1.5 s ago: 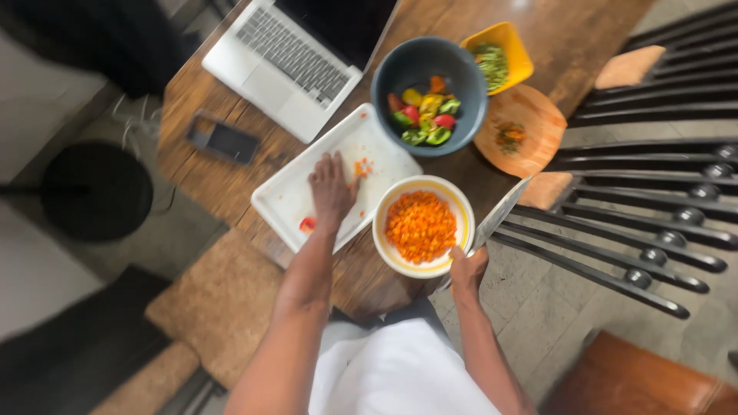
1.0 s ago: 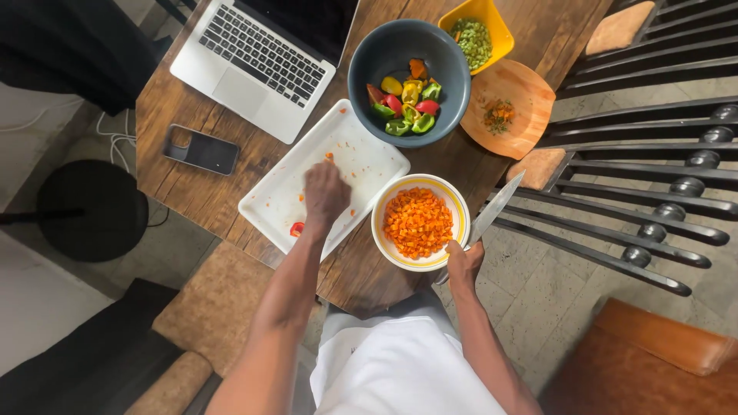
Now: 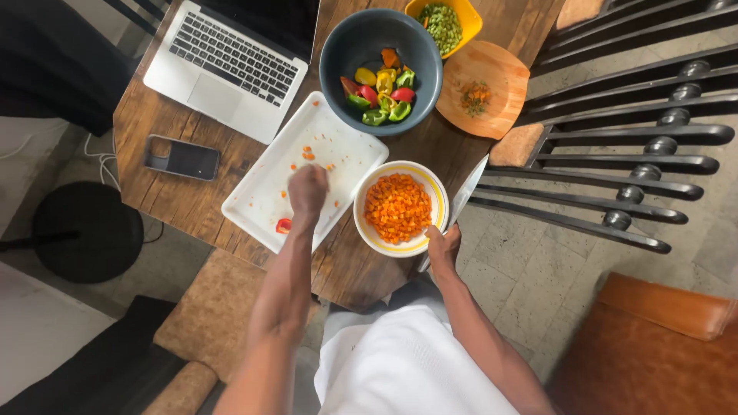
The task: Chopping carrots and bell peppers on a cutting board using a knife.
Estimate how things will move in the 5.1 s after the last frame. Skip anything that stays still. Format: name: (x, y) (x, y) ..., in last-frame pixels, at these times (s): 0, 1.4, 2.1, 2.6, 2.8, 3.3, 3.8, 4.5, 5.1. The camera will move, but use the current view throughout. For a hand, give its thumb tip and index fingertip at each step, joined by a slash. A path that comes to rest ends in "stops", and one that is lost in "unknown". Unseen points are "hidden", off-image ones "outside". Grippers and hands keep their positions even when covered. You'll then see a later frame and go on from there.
left hand: (320, 168)/(319, 179) (326, 205)/(323, 196) (340, 205)/(335, 198) (335, 203)/(331, 198) (330, 191)/(326, 190) (339, 188)/(330, 173) (309, 157)/(311, 153) (363, 200)/(366, 195) (312, 183)/(315, 168)

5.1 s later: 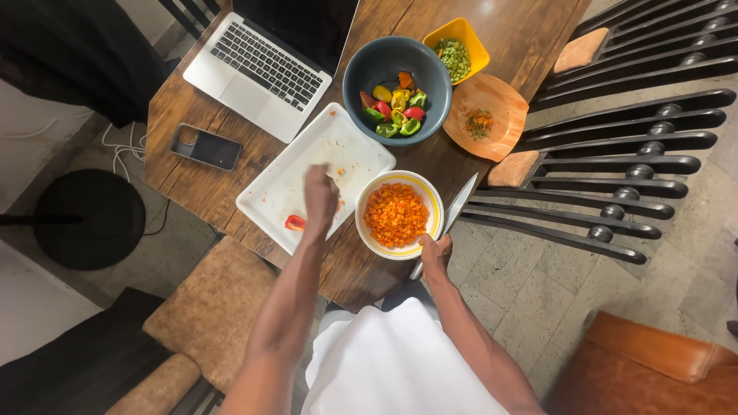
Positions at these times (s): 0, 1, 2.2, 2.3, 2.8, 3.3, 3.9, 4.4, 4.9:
left hand: (328, 180)/(334, 165) (351, 211)/(351, 203) (374, 209)/(373, 206) (375, 208)/(374, 208) (338, 207)/(344, 199) (344, 204)/(345, 201) (354, 202)/(362, 203) (350, 204)/(345, 202) (335, 205)/(335, 198)

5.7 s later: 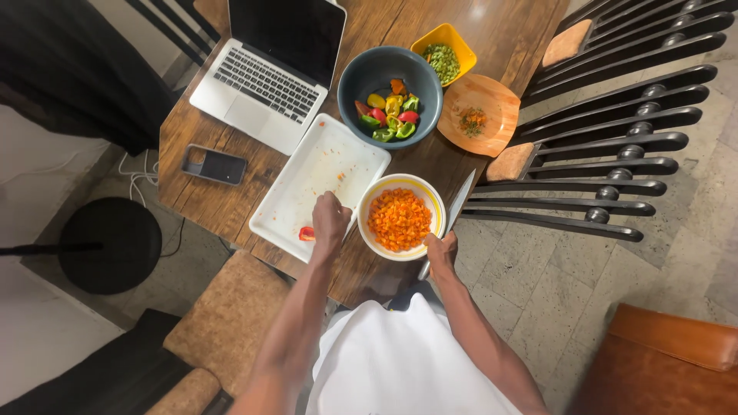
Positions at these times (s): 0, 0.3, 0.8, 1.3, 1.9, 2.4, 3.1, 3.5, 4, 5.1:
kitchen knife: (454, 211) (472, 213) (521, 119) outside (494, 5) (480, 17) (401, 181) (375, 192) (368, 191) (371, 197)
white yellow-striped bowl of diced carrots: (401, 217) (418, 221) (455, 119) outside outside outside outside hidden hidden hidden
red bell pepper piece: (307, 234) (307, 234) (307, 234) (307, 234) (364, 221) (374, 204) (359, 185) (367, 183) stops
left hand: (342, 209)/(336, 207) (401, 224)/(389, 218) (369, 185)/(360, 179) (369, 221)/(345, 216) (385, 188)/(377, 186) (395, 176)/(390, 175) (363, 167)/(358, 165) (360, 168)/(356, 164) (355, 167)/(354, 164) (353, 169)/(354, 166)
right hand: (428, 238)/(435, 231) (445, 241)/(451, 232) (483, 153)/(487, 136) outside (474, 5)/(476, 6) (467, 12)/(460, 13) (409, 200)/(413, 204) (374, 215)/(380, 218) (369, 218)/(376, 222) (373, 226)/(379, 228)

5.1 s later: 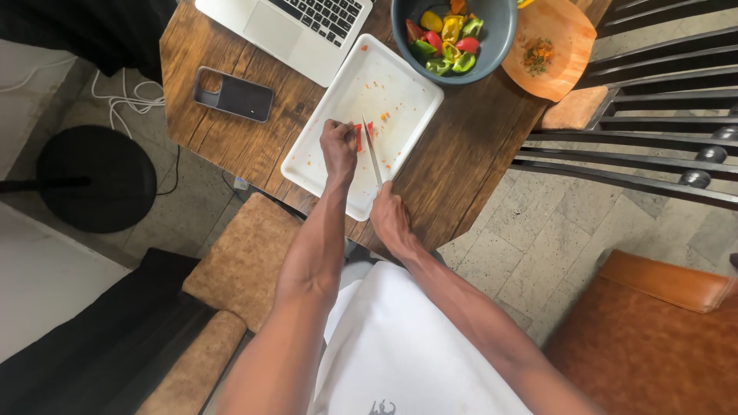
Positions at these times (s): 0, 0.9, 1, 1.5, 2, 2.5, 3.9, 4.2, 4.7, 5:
kitchen knife: (375, 163) (364, 148) (366, 150) (382, 190) (363, 156) (365, 177) (370, 181) (375, 185) (367, 176) (372, 186)
left hand: (353, 130)/(353, 126) (351, 131)/(353, 126) (352, 131)/(354, 126) (354, 127)/(355, 125) (347, 132)/(350, 126) (347, 130)/(348, 126) (344, 133)/(345, 131) (342, 134)/(343, 133) stops
right hand: (378, 195)/(384, 196) (368, 183)/(374, 183) (368, 185)/(375, 184) (389, 223)/(395, 221) (368, 187)/(376, 188) (371, 214)/(376, 209) (380, 209)/(384, 211) (383, 217)/(385, 212) (381, 212)/(385, 207) (388, 216)/(392, 216)

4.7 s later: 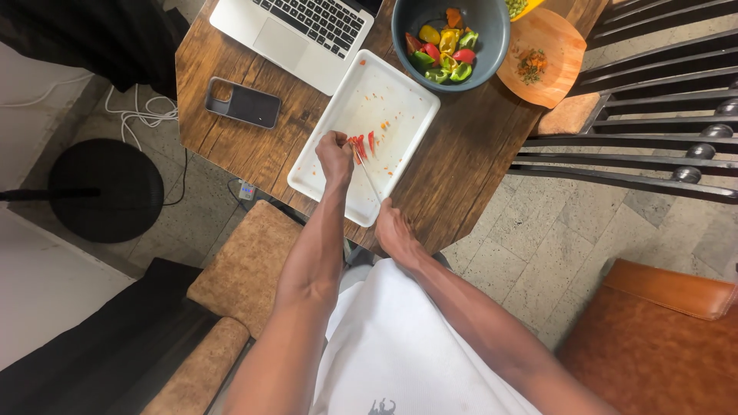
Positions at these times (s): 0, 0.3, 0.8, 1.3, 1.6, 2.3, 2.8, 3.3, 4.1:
kitchen knife: (371, 182) (376, 191) (367, 178) (369, 180) (371, 180) (392, 181) (399, 178) (392, 169) (385, 164)
red bell pepper piece: (357, 146) (357, 149) (355, 148) (355, 148) (360, 143) (362, 144) (373, 143) stops
left hand: (345, 142)/(344, 137) (345, 146)/(348, 138) (346, 146)/(346, 143) (344, 149)/(345, 141) (345, 148)/(344, 142) (344, 153)/(344, 135) (360, 147)/(366, 149) (366, 155)/(365, 138) (364, 153)/(371, 147)
right hand: (384, 218)/(388, 213) (391, 221)/(396, 221) (377, 203)/(384, 204) (382, 213)/(387, 207) (385, 208)/(389, 206) (405, 211)/(410, 217) (407, 207)/(414, 211) (398, 197)/(406, 202) (399, 189)/(405, 194)

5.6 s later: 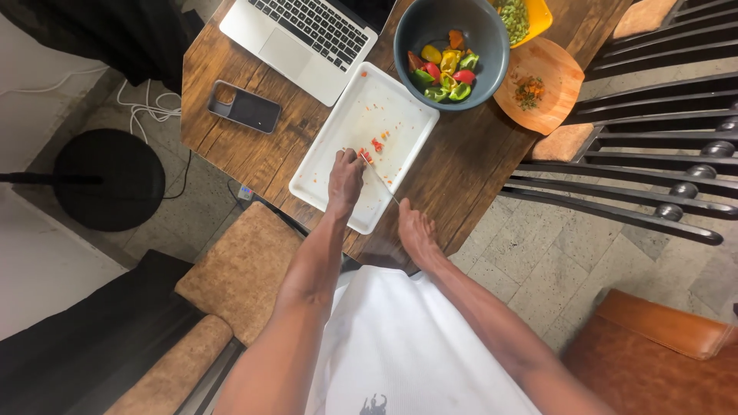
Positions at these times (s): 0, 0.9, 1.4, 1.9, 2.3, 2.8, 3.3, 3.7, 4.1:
kitchen knife: (387, 188) (382, 180) (382, 180) (377, 184) (383, 185) (384, 182) (374, 179) (379, 189) (379, 192)
left hand: (360, 169)/(362, 168) (356, 166)/(355, 152) (354, 166)/(356, 155) (352, 167)/(356, 157) (351, 168)/(360, 153) (353, 166)/(361, 156) (356, 161)/(361, 160) (357, 161)/(359, 162) (349, 167)/(353, 165)
right hand: (407, 215)/(409, 214) (397, 203)/(405, 209) (395, 206)/(402, 213) (391, 209)/(395, 211) (393, 207)/(399, 211) (397, 210)/(400, 216) (389, 213)/(394, 211) (393, 219)/(398, 219) (392, 224)/(398, 225)

